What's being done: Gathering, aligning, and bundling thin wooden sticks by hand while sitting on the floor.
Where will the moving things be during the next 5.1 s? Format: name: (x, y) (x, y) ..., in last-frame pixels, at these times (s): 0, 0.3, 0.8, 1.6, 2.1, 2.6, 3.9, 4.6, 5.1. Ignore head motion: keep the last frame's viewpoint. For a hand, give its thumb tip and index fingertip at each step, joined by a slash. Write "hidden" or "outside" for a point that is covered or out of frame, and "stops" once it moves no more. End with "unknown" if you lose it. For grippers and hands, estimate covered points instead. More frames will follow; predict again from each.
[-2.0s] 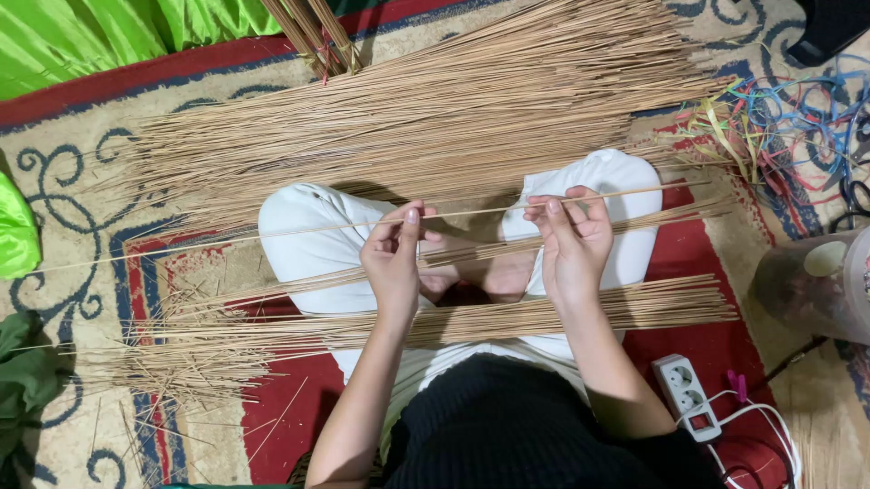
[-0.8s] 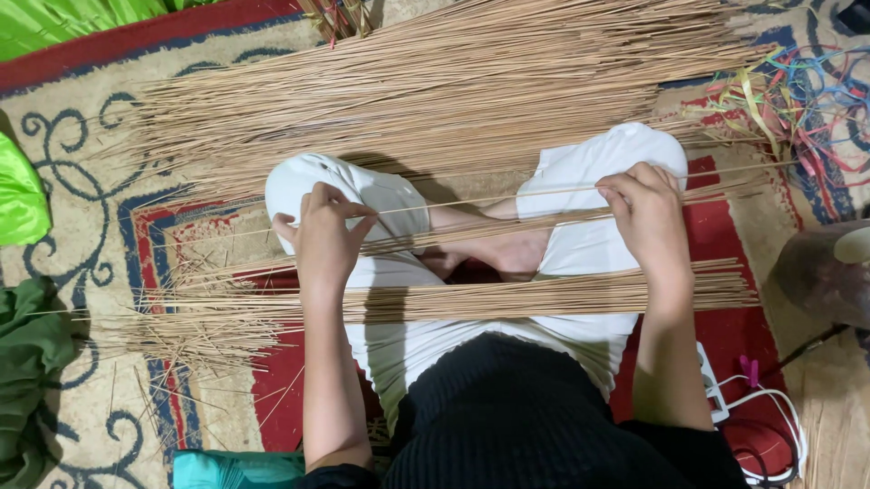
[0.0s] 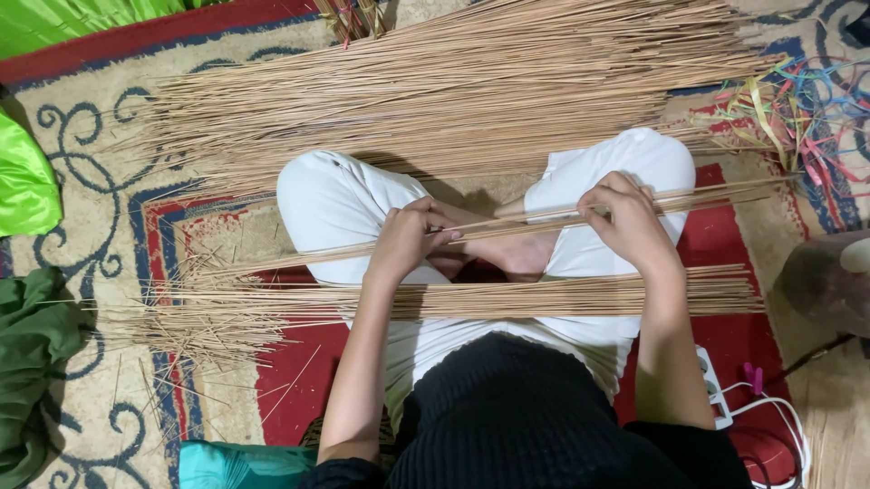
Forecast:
left hand: (455, 238)/(457, 234) (441, 228)/(442, 228) (441, 236)/(444, 230) (442, 235)/(441, 232) (444, 243)/(441, 235) (447, 244)/(439, 231) (446, 253)/(441, 235) (450, 260)/(447, 230) (411, 146)/(411, 124)
right hand: (583, 216)/(581, 208) (584, 222)/(581, 207) (585, 215)/(581, 206) (581, 214)/(578, 207) (578, 221)/(576, 215) (573, 226)/(572, 218) (570, 232)/(568, 217) (556, 245)/(552, 222) (518, 117)/(516, 113)

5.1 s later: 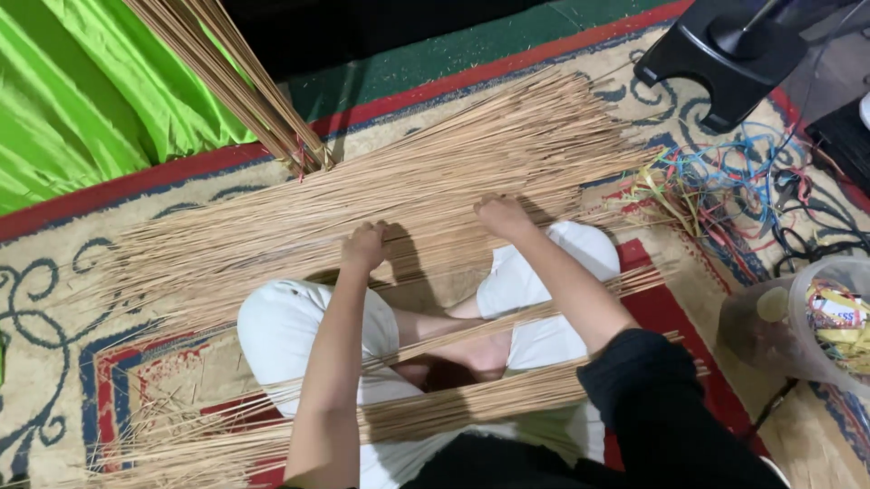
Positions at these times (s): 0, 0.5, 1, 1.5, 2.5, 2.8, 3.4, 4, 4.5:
thin wooden stick: hidden hidden hidden hidden (370, 273) (326, 310) (290, 315) (280, 330) (334, 310)
left hand: (387, 250)/(385, 231) (377, 235)/(389, 231) (382, 240)/(386, 237) (387, 239)/(396, 230) (309, 279)/(275, 279) (422, 298)/(411, 285) (384, 306)/(377, 288) (417, 307)/(402, 301) (382, 304)/(379, 290)
right hand: (481, 217)/(479, 213) (483, 215)/(481, 226) (494, 214)/(493, 218) (492, 217)/(491, 226) (630, 251)/(632, 251) (557, 282)/(554, 279) (571, 283)/(551, 275) (534, 289)/(530, 288) (536, 289)/(537, 284)

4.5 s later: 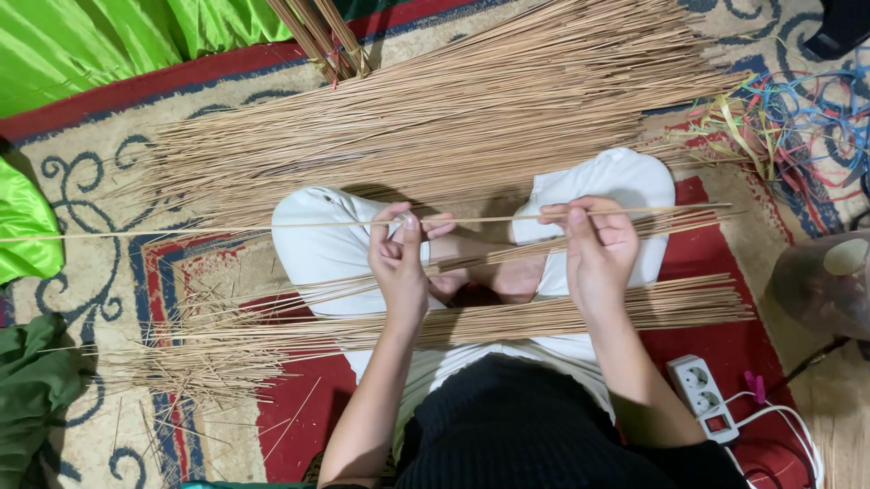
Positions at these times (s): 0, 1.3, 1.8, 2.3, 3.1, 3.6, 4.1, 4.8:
thin wooden stick: (360, 223) (512, 207) (573, 195) (625, 203) (613, 200) (592, 196) (550, 210) (447, 220)
left hand: (409, 219)/(406, 206) (394, 210)/(413, 201) (371, 207)/(391, 198) (439, 225)/(455, 211) (379, 217)/(395, 199) (363, 214)/(374, 205) (447, 223)/(451, 211) (434, 221)/(433, 206)
right hand: (575, 209)/(576, 204) (634, 187)/(653, 176) (644, 186)/(669, 174) (579, 203)/(588, 198) (611, 196)/(621, 186) (616, 191)/(620, 183) (563, 205)/(568, 201) (571, 203)/(573, 199)

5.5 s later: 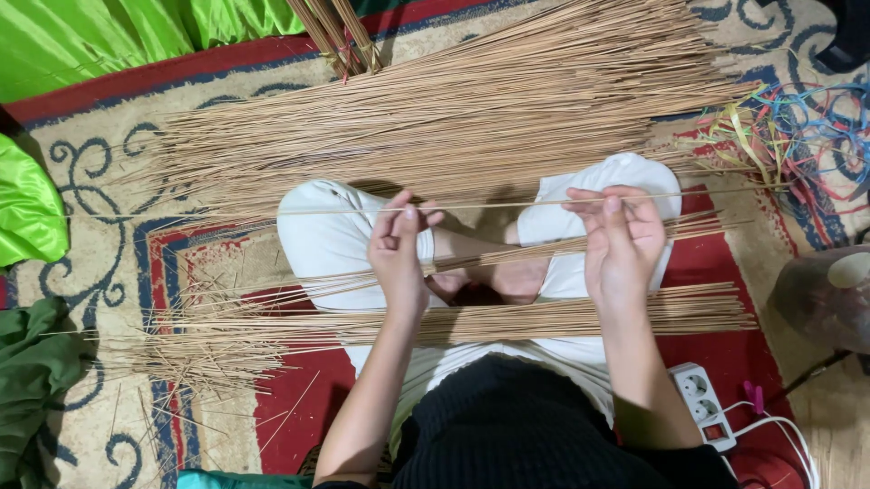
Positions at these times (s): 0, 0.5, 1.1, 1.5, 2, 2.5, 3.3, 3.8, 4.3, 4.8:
thin wooden stick: (421, 208) (347, 204) (332, 216) (332, 217) (373, 202) (492, 201) (469, 256) hidden hidden hidden
left hand: (410, 210)/(407, 194) (393, 207)/(383, 185) (438, 216)/(416, 194) (443, 218)/(423, 201) (325, 204)/(242, 222) (422, 213)/(418, 207) (449, 265)/(450, 259) (437, 196)/(440, 190) (444, 174)/(445, 161) (445, 173)/(445, 161)
right hand: (612, 198)/(609, 191) (652, 200)/(639, 188) (591, 207)/(589, 201) (583, 211)/(580, 206) (697, 187)/(739, 202) (581, 196)/(600, 179) (598, 246)/(588, 235) (579, 199)/(574, 185) (539, 143)/(538, 143) (537, 143)/(532, 147)

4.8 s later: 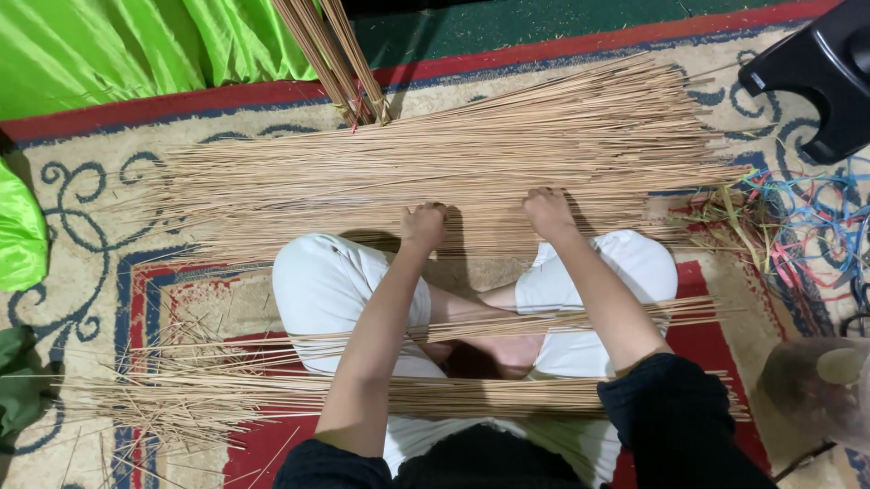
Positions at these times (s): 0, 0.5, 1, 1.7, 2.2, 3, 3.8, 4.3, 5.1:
thin wooden stick: hidden (450, 208) (518, 211) (345, 287) (314, 300) (301, 347) (333, 287) (470, 290) (528, 294)
left hand: (442, 229)/(443, 217) (439, 210)/(440, 218) (451, 214)/(463, 211) (439, 277)/(452, 275) (464, 303)/(460, 291) (482, 310)/(482, 298) (432, 292)/(443, 275) (404, 285)/(407, 264) (392, 286)/(404, 267)
right hand: (534, 207)/(529, 210) (543, 209)/(542, 203) (681, 212)/(729, 217) (623, 290)/(610, 282) (589, 308)/(589, 294) (590, 308)/(601, 309) (652, 295)/(727, 292) (659, 295)/(663, 294) (692, 297)/(677, 297)

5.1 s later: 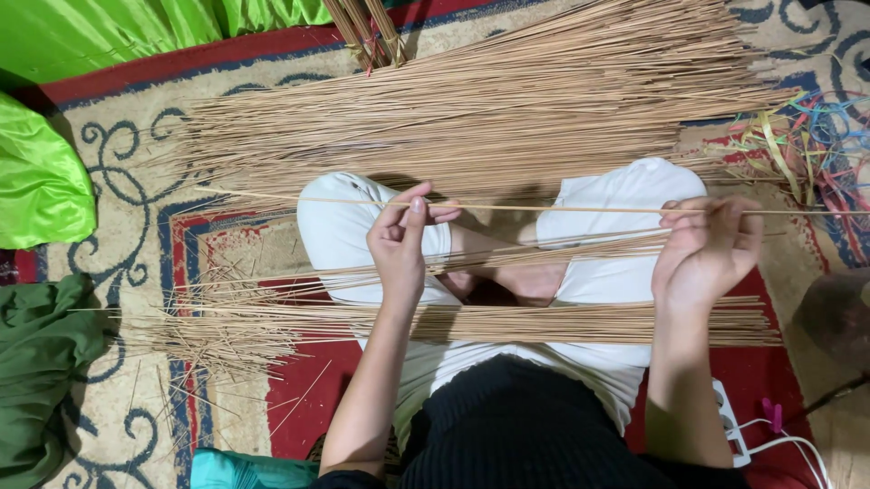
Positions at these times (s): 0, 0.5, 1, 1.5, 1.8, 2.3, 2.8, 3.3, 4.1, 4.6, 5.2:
thin wooden stick: (557, 208) (616, 216) (645, 237) (678, 217) (677, 222) (690, 229) (696, 207) (695, 232) (709, 232) (709, 274) (716, 242)
left hand: (421, 202)/(432, 185) (442, 208)/(453, 194) (444, 215)/(459, 197) (403, 202)/(420, 186) (385, 197)/(396, 192) (441, 211)/(449, 196) (457, 220)/(457, 196) (440, 216)/(442, 199) (494, 224)/(498, 216) (513, 236)/(506, 219) (508, 238)/(494, 207)
right hand: (731, 205)/(715, 208) (654, 209)/(653, 217) (594, 220)/(589, 232) (679, 210)/(679, 218) (653, 210)/(649, 223) (599, 226)/(606, 227) (581, 205)/(588, 210) (571, 208)/(577, 212) (559, 218)/(567, 220) stops

